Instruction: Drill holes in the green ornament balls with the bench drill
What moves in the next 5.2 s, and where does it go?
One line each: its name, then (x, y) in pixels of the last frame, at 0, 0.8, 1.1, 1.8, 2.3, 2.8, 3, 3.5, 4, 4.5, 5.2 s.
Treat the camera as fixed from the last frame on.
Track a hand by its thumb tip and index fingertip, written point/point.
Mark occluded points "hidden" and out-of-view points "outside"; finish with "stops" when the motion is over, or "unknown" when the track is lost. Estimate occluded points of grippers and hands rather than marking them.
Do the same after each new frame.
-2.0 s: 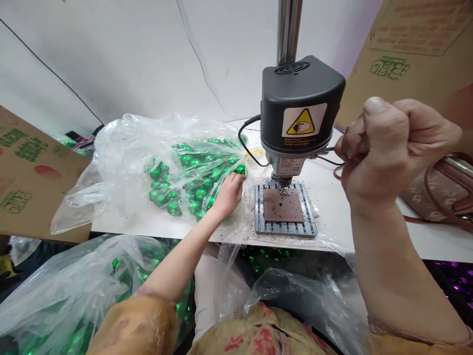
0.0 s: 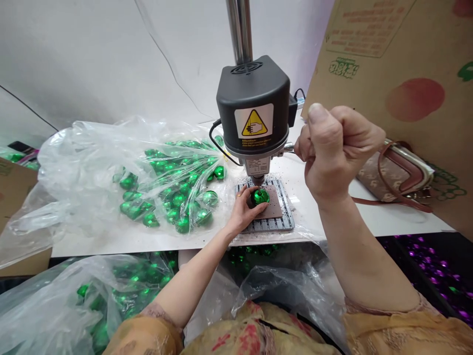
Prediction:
green ornament ball: (259, 197) (259, 198) (260, 198) (252, 212) hidden hidden hidden hidden hidden hidden hidden
green ornament ball: (219, 173) (219, 173) (219, 173) (219, 173) (219, 173) (219, 171) (217, 171) (252, 193) (259, 197) stops
left hand: (267, 204)/(260, 188) (267, 204)/(260, 188) (267, 204)/(260, 188) (262, 216)/(249, 201) (231, 223)/(236, 213) (225, 177)/(224, 166) (221, 165)/(217, 161) (254, 195)/(246, 187) (263, 204)/(257, 189) (265, 206)/(257, 190) (265, 207)/(258, 190)
right hand: (312, 111)/(323, 154) (307, 162)/(323, 187) (305, 168)/(322, 191) (312, 101)/(324, 147) (311, 108)/(317, 152) (310, 109)/(319, 154) (310, 110)/(320, 155) (313, 110)/(324, 153) (316, 115)/(320, 151) (312, 124)/(325, 164) (307, 163)/(327, 188)

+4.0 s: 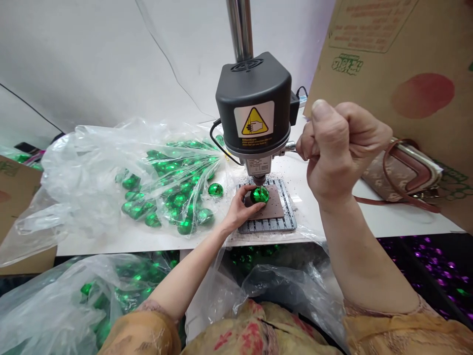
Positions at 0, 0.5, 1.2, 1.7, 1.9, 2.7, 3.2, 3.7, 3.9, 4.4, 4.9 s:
green ornament ball: (215, 190) (215, 190) (215, 190) (215, 190) (215, 190) (215, 190) (214, 186) (239, 198) (240, 194) (257, 195) (263, 198)
left hand: (265, 203)/(258, 188) (267, 206)/(259, 189) (267, 207)/(259, 190) (267, 207)/(259, 190) (267, 207)/(259, 190) (253, 274)/(264, 269) (222, 191)/(220, 180) (241, 194)/(234, 187) (239, 189)/(237, 181) (257, 196)/(250, 184) (268, 204)/(258, 190)
right hand: (319, 112)/(322, 149) (314, 121)/(328, 163) (309, 162)/(330, 187) (302, 178)/(323, 198) (307, 163)/(325, 190) (316, 103)/(326, 151) (312, 107)/(321, 153) (313, 111)/(326, 154) (315, 111)/(325, 153) (315, 111)/(325, 154) (317, 115)/(318, 153)

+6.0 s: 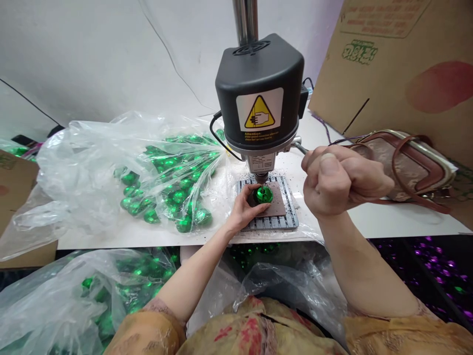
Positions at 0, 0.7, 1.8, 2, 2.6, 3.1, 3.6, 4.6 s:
green ornament ball: hidden hidden hidden (204, 166) (245, 186) (244, 192) (255, 192) (263, 195)
left hand: (270, 204)/(260, 187) (271, 203)/(259, 187) (222, 174)/(222, 174) (226, 165)/(219, 168) (245, 186)/(243, 175) (244, 188)/(237, 184) (257, 192)/(247, 187) (268, 202)/(260, 187)
right hand: (320, 162)/(339, 189) (327, 108)/(333, 159) (331, 88)/(334, 145) (332, 89)/(334, 146) (335, 95)/(342, 150) (335, 95)/(338, 150) (334, 93)/(337, 149) (331, 122)/(337, 169)

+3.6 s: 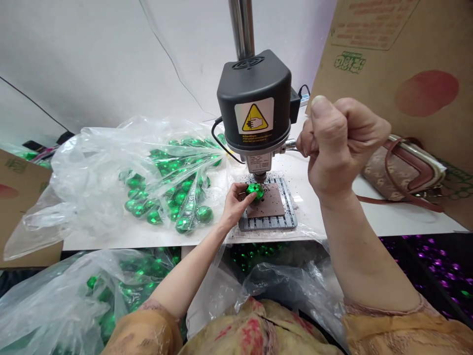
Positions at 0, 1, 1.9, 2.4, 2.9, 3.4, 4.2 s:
green ornament ball: (255, 192) (263, 195) (263, 196) (260, 201) (252, 268) hidden hidden
green ornament ball: hidden hidden hidden hidden hidden (200, 173) (229, 181)
left hand: (257, 192)/(247, 188) (267, 202)/(260, 188) (267, 202)/(260, 188) (266, 208)/(257, 197) (250, 249)/(257, 239) (220, 177)/(218, 175) (223, 169)/(230, 169)
right hand: (315, 102)/(323, 148) (315, 125)/(325, 166) (302, 172)/(323, 192) (314, 107)/(321, 152) (313, 104)/(319, 150) (314, 106)/(323, 151) (313, 110)/(324, 154)

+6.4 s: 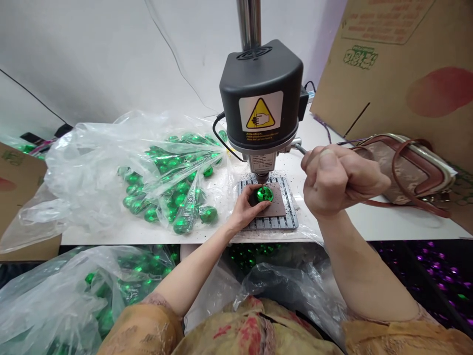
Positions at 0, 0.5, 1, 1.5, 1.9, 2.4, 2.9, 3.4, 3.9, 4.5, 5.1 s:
green ornament ball: (265, 195) (265, 195) (261, 220) hidden hidden hidden hidden hidden hidden hidden hidden
green ornament ball: (208, 171) (208, 171) (208, 171) (208, 171) (203, 168) (245, 186) (258, 194) (264, 197) (264, 196) (264, 196) (260, 209)
left hand: (270, 201)/(263, 187) (270, 202)/(262, 187) (270, 230)/(263, 219) (233, 197)/(240, 193) (218, 173)/(218, 172) (249, 187)/(249, 175) (262, 197)/(257, 183) (270, 202)/(263, 185) (270, 203)/(263, 186) (271, 203)/(263, 186) (269, 216)/(257, 202)
right hand: (322, 157)/(338, 185) (308, 176)/(330, 197) (330, 91)/(341, 145) (330, 95)/(335, 148) (330, 99)/(334, 150) (331, 103)/(338, 154) (331, 102)/(334, 152) (333, 102)/(340, 150) (329, 145)/(338, 178) (312, 170)/(332, 192) (330, 89)/(339, 144)

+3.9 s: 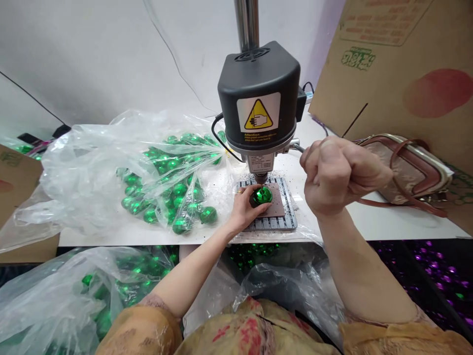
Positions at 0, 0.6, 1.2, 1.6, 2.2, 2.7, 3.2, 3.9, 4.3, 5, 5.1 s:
green ornament ball: (262, 196) (263, 196) (259, 209) (253, 267) hidden hidden hidden hidden hidden hidden hidden
green ornament ball: hidden hidden hidden hidden hidden (221, 179) (220, 171) (212, 172) (246, 186) (263, 193) (265, 193)
clear plastic bag of green balls: (132, 176) (132, 176) (132, 176) (132, 176) (124, 178) (124, 170) (125, 177) stops
left hand: (269, 203)/(262, 186) (270, 203)/(262, 186) (268, 216)/(256, 202) (261, 272)/(259, 256) (190, 211)/(182, 210) (163, 200)/(160, 200) (227, 175)/(230, 170) (213, 167)/(214, 162) (244, 181)/(240, 176) (267, 198)/(258, 183) (268, 201)/(260, 185)
right hand: (326, 146)/(336, 178) (310, 170)/(330, 192) (326, 90)/(336, 144) (328, 92)/(333, 148) (327, 99)/(330, 148) (326, 96)/(327, 148) (328, 96)/(330, 149) (327, 103)/(330, 152) (329, 102)/(331, 151) (329, 102)/(336, 150) (331, 101)/(337, 151)

